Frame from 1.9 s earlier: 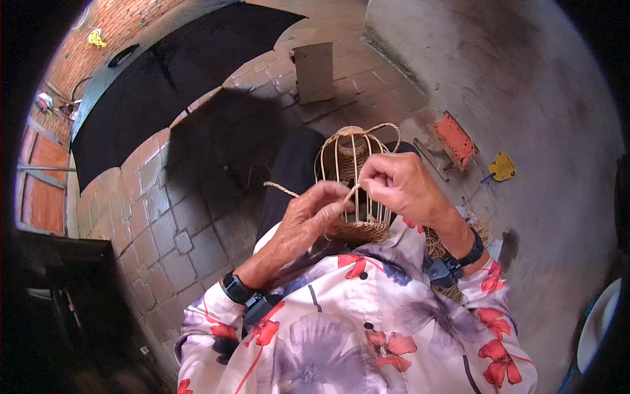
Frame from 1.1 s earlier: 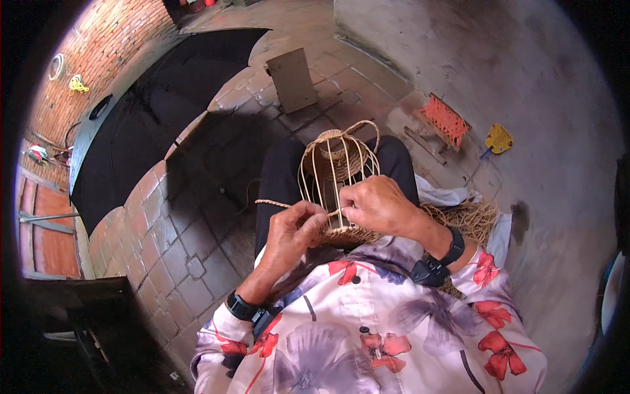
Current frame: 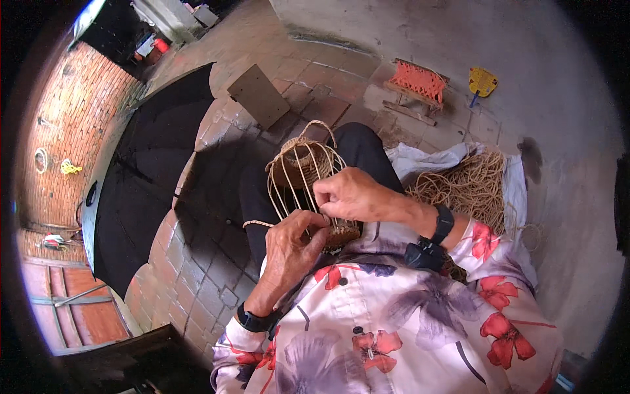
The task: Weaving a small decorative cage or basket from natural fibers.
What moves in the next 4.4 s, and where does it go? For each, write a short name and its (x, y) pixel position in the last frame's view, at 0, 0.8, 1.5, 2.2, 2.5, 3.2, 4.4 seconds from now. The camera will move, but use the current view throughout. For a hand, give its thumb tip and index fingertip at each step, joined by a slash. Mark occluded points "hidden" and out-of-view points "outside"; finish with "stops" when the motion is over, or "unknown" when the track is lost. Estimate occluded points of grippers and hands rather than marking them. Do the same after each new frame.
left hand: (325, 233)/(322, 226) (319, 235)/(322, 230) (317, 232)/(315, 229) (313, 235)/(309, 232) (296, 234)/(294, 227) (288, 231)/(286, 209) (301, 224)/(289, 207)
right hand: (325, 206)/(330, 201) (341, 224)/(337, 221) (349, 228)/(352, 224) (346, 230)/(349, 231) (341, 204)/(340, 193) (350, 196)/(347, 190) (327, 246)/(318, 239)

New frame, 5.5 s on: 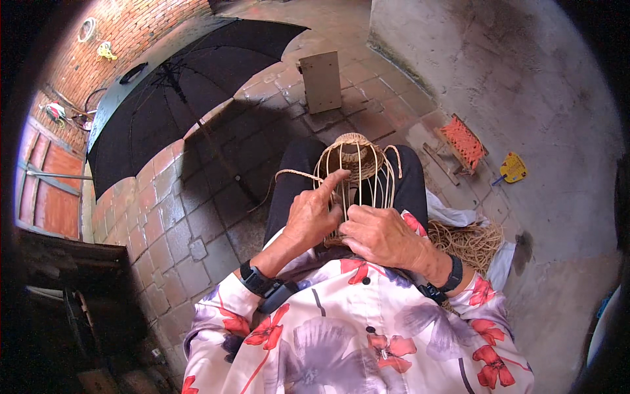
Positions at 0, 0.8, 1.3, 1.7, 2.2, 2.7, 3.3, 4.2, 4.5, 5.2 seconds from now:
twisted fiber strand: (294, 172) (303, 143) (317, 132) (343, 174) (326, 187) (309, 177) (308, 176) (327, 151) (264, 194) (313, 186)
left hand: (334, 205)/(342, 175) (313, 220)/(311, 219) (330, 177)/(331, 180) (335, 191)/(334, 177) (295, 212)/(296, 202) (294, 212)/(294, 213) (248, 144)/(237, 136) (322, 166)/(321, 162) (185, 246)/(179, 246) (256, 198)/(254, 196)
right hand: (349, 243)/(349, 234) (376, 201)/(371, 197) (356, 236)/(347, 217) (352, 235)/(346, 218) (359, 202)/(357, 191) (375, 202)/(373, 197) (376, 208)/(372, 205) (369, 209)/(367, 208) (372, 209)/(369, 206) (373, 206)/(372, 205)

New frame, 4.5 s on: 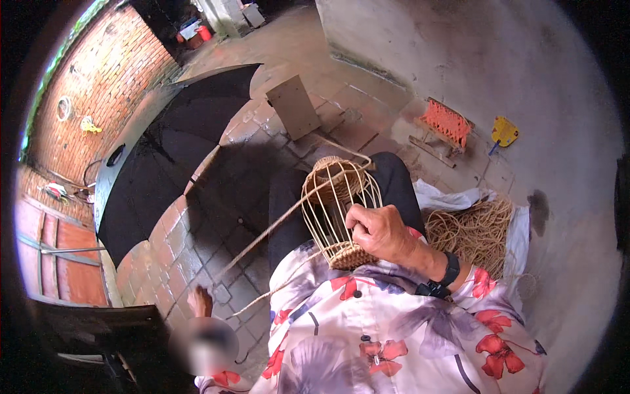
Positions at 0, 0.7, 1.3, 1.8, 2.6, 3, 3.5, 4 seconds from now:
twisted fiber strand: (271, 228) (306, 213) (261, 248) (268, 231) hidden hidden hidden hidden
long twisted fiber strand: hidden hidden hidden hidden hidden hidden (448, 201) (339, 205)
left hand: (207, 289)/(202, 290) (255, 236)/(253, 235) (232, 284)/(231, 289) (285, 256)/(283, 242) (258, 172)/(260, 165) (283, 174)/(283, 172) (313, 195)/(314, 176) (293, 203)/(303, 217)
right hand: (357, 224)/(354, 222) (359, 222)/(356, 221) (376, 219)/(372, 217) (368, 215)/(364, 215) (467, 218)/(465, 223) (434, 251)/(436, 240) (459, 202)/(457, 195) (384, 248)/(369, 241)

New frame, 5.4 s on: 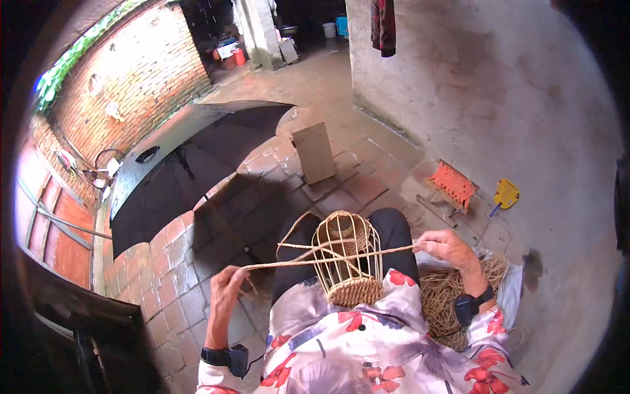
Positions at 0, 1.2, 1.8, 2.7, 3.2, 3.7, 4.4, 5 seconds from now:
small woven fiber cage: (348, 258) (348, 258) (348, 258) (343, 254) (342, 255) (345, 246) (347, 252) (345, 254)
long twisted fiber strand: (330, 259) (330, 267) (301, 250) (306, 234) (296, 231) (308, 231) (311, 230) (304, 233)
left hand: (243, 271)/(249, 277) (220, 321)/(213, 318) (310, 289)/(313, 287) (308, 282)/(313, 285) (319, 287)/(316, 284) (323, 280)/(322, 277) (333, 276)/(333, 271) (336, 267)/(335, 258)
right hand: (421, 249)/(416, 253) (434, 239)/(432, 239) (351, 250)/(352, 240) (376, 237)/(371, 235) (370, 238)/(369, 234) (334, 282)/(337, 277) (368, 231)/(365, 228) (341, 256)/(340, 250)

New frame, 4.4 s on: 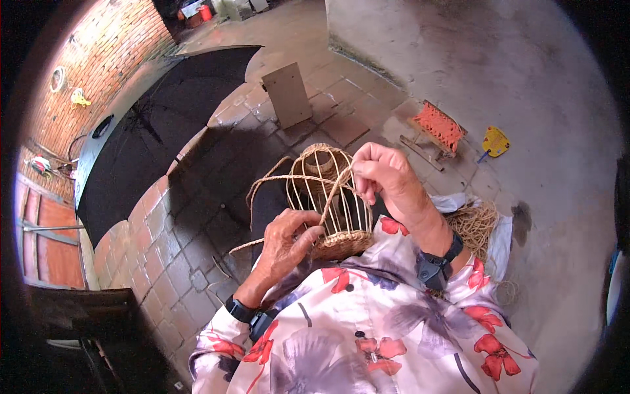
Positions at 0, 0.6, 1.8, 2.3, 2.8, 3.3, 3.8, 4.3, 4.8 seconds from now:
long twisted fiber strand: (285, 177) (279, 181) (286, 185) (298, 183) (298, 178) (301, 176) (321, 195) (293, 207) (302, 202)
left hand: (316, 229)/(315, 223) (319, 218)/(316, 207) (311, 227)/(301, 213) (308, 221)/(307, 214) (326, 221)/(322, 212) (321, 219)/(321, 206) (301, 202)/(303, 186) (273, 195)/(274, 190) (277, 193)/(276, 188)
right hand: (354, 174)/(350, 171) (324, 205)/(322, 198) (340, 225)/(328, 203) (362, 204)/(361, 207) (334, 209)/(334, 206) (340, 212)/(335, 183) (355, 218)/(349, 216) (356, 211)/(346, 212) (326, 219)/(302, 200)

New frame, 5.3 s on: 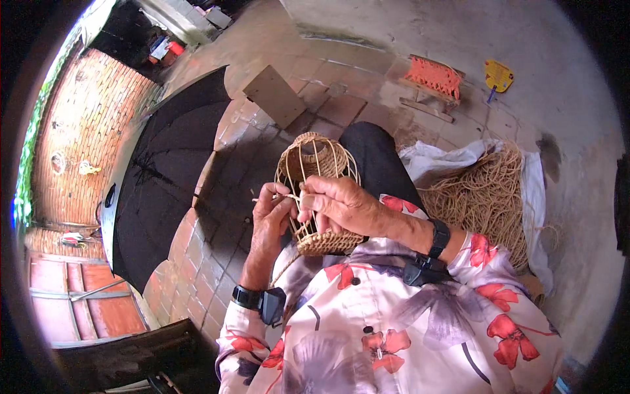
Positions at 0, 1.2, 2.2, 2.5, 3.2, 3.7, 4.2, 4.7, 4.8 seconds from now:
long twisted fiber strand: (289, 197) (299, 209) (289, 200) (290, 197) (301, 199) (284, 202) (288, 203) stops
left hand: (289, 198)/(285, 192) (284, 205)/(284, 195) (301, 231)/(296, 227) (309, 223)/(306, 220) (300, 211)/(298, 206) (309, 217)/(311, 214) (306, 235)/(304, 231) (302, 231)/(301, 227) (306, 228)/(304, 223)
right hand: (305, 199)/(307, 210) (368, 230)/(362, 229) (334, 217)/(328, 209) (330, 219)/(329, 212) (327, 216)/(335, 216) (324, 210)/(326, 214) (332, 222)/(331, 214) (332, 219)/(328, 215) (337, 224)/(331, 220)

